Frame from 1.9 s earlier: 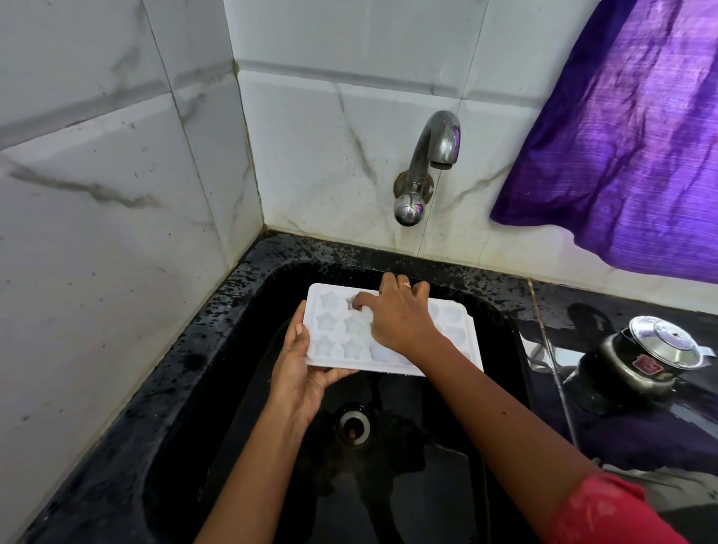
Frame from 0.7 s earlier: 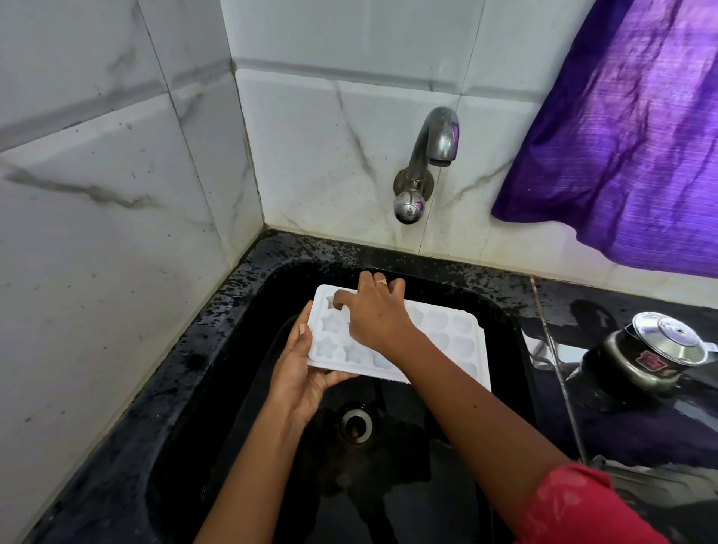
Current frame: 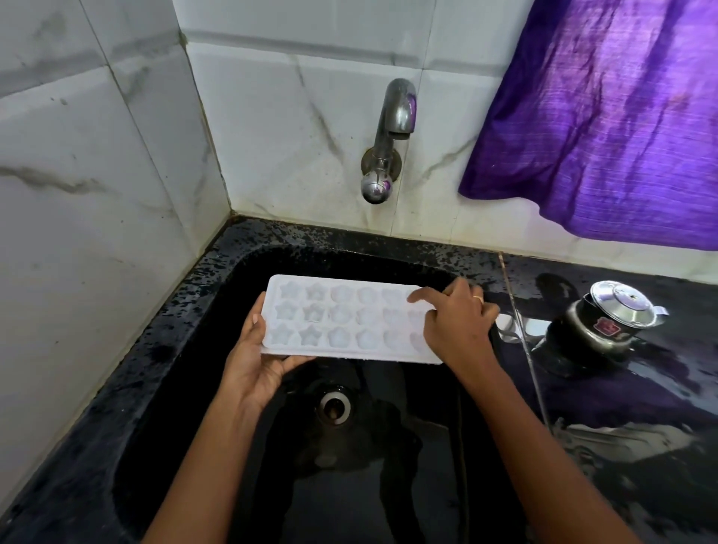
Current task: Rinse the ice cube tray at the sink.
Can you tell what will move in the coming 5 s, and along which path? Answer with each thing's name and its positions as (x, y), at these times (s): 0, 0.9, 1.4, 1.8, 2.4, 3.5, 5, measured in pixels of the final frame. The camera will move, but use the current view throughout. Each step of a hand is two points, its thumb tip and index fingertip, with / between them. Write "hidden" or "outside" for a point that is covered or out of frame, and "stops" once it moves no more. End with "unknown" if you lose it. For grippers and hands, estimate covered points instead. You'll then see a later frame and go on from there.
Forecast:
right hand: (438, 309)/(408, 296) (424, 325)/(404, 314) (431, 316)/(400, 293) (417, 324)/(382, 308) (420, 327)/(384, 309) (397, 325)/(360, 303) (371, 318)/(338, 308)

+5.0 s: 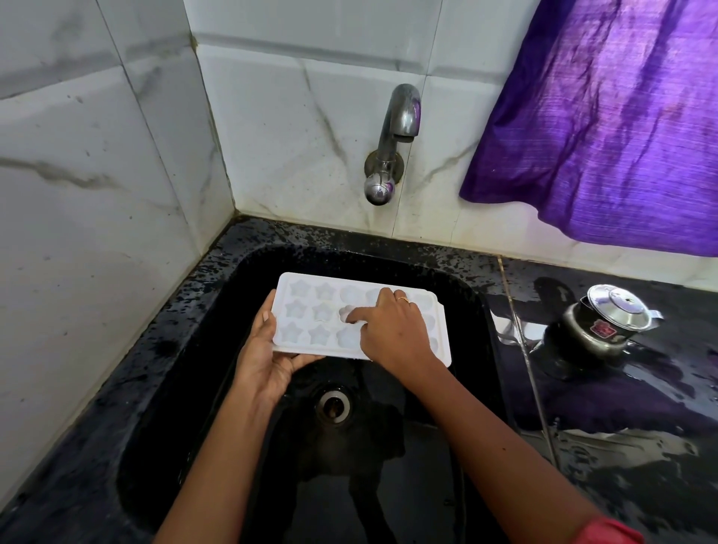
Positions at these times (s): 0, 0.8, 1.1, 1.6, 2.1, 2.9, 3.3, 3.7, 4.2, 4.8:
white ice cube tray: (360, 319) (362, 320) (363, 321) (367, 321) (365, 322) (352, 317) (345, 315) stops
left hand: (276, 306)/(285, 291) (274, 309)/(285, 291) (277, 310)/(287, 292) (279, 311)/(290, 292) (277, 311)/(288, 294) (266, 311)/(274, 293) (256, 310)/(267, 292) stops
right hand: (371, 316)/(339, 306) (343, 308)/(314, 300) (339, 315)/(315, 303) (321, 310)/(297, 300) (312, 312)/(294, 301) (441, 341)/(411, 333) (429, 340)/(403, 329) (429, 337)/(404, 328) (422, 327)/(398, 319) (408, 336)/(382, 330)

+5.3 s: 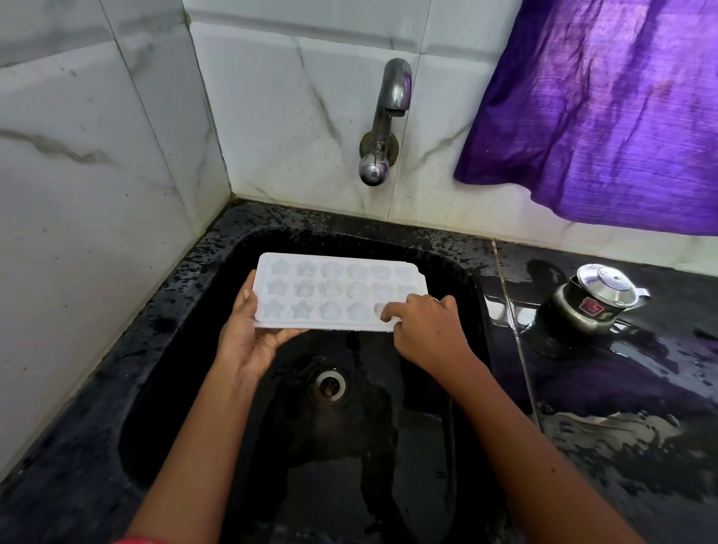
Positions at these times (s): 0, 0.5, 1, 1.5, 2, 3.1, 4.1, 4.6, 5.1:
white ice cube tray: (342, 293) (347, 294) (347, 294) (349, 295) (349, 293) (353, 298) stops
left hand: (255, 285)/(268, 268) (260, 285)/(271, 268) (259, 285)/(269, 269) (261, 285)/(272, 269) (260, 286)/(272, 269) (262, 287)/(274, 270) (263, 292)/(276, 274) (262, 293)/(278, 274) (265, 294)/(287, 292)
right hand: (401, 312)/(376, 305) (375, 316)/(346, 308) (379, 319)/(349, 307) (355, 311)/(328, 300) (355, 315)/(326, 307) (322, 314)/(301, 311) (293, 322)/(272, 311) (293, 323)/(275, 312) (429, 300)/(434, 297)

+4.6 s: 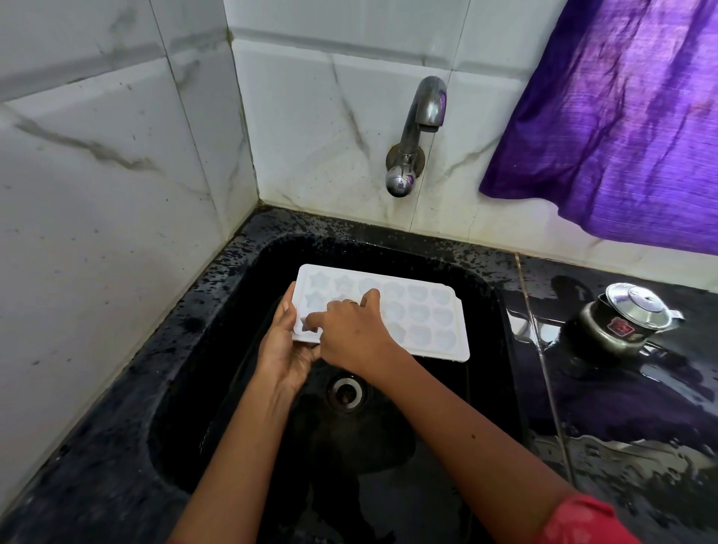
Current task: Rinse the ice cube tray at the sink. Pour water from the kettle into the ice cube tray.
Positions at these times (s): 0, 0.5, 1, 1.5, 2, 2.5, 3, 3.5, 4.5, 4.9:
white ice cube tray: (379, 312) (376, 312) (378, 310) (390, 306) (472, 359) (606, 415) (634, 423) stops
small steel kettle with lid: (626, 320) (626, 320) (626, 320) (626, 320) (626, 320) (626, 320) (626, 320) (626, 320) outside outside
left hand: (289, 298)/(304, 280) (292, 300)/(313, 298) (303, 322)/(302, 301) (301, 315)/(306, 300) (371, 344)/(368, 320) (496, 392)/(488, 369) (525, 394)/(517, 378) (613, 344)/(579, 312) outside/(663, 298) (689, 393)/(649, 352)
right hand: (318, 329)/(301, 317) (452, 313)/(457, 309) (458, 319)/(457, 304) (481, 316)/(482, 306) (549, 368)/(554, 353) (681, 419)/(668, 406) (711, 435)/(694, 421) (699, 344)/(683, 334) outside outside

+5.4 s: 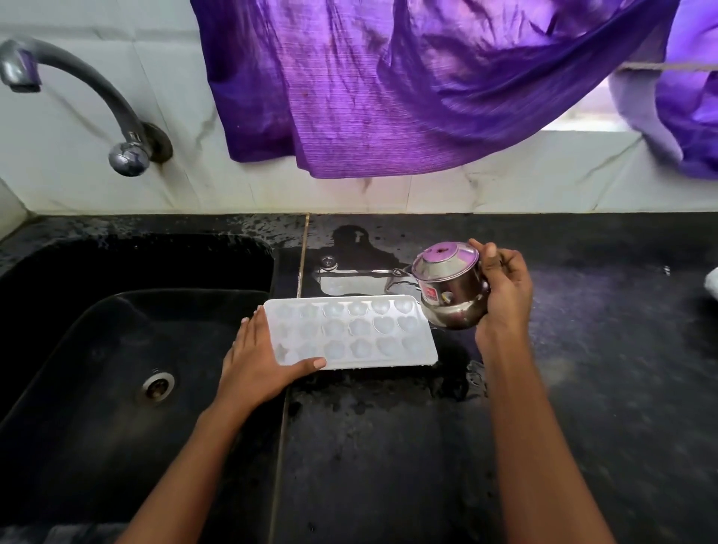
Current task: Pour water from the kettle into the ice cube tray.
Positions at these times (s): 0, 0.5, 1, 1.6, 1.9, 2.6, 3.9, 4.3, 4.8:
small steel kettle with lid: (451, 285) (460, 291) (459, 295) (460, 293) (462, 294) (451, 290) (438, 289) (436, 291) (418, 289)
right hand: (486, 245)/(487, 255) (492, 247)/(492, 259) (486, 250)/(488, 260) (488, 246)/(490, 253) (491, 248)/(493, 257) (484, 248)/(483, 260) (461, 239)/(462, 248) (463, 245)/(465, 255) (446, 243)/(448, 254)

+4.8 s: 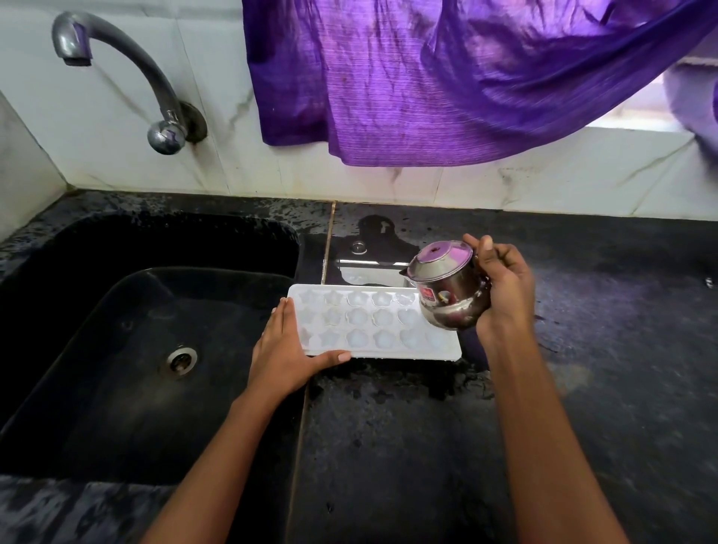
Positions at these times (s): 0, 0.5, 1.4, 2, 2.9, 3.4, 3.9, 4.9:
small steel kettle with lid: (448, 284) (440, 283) (442, 282) (421, 278) (410, 278) (409, 277) (405, 279) (383, 279)
right hand: (480, 239)/(483, 250) (465, 233)/(468, 243) (470, 231)/(473, 242) (449, 232)/(452, 242) (432, 227)/(435, 237) (432, 227)/(436, 239) (431, 230)/(434, 240) (401, 227)/(406, 240)

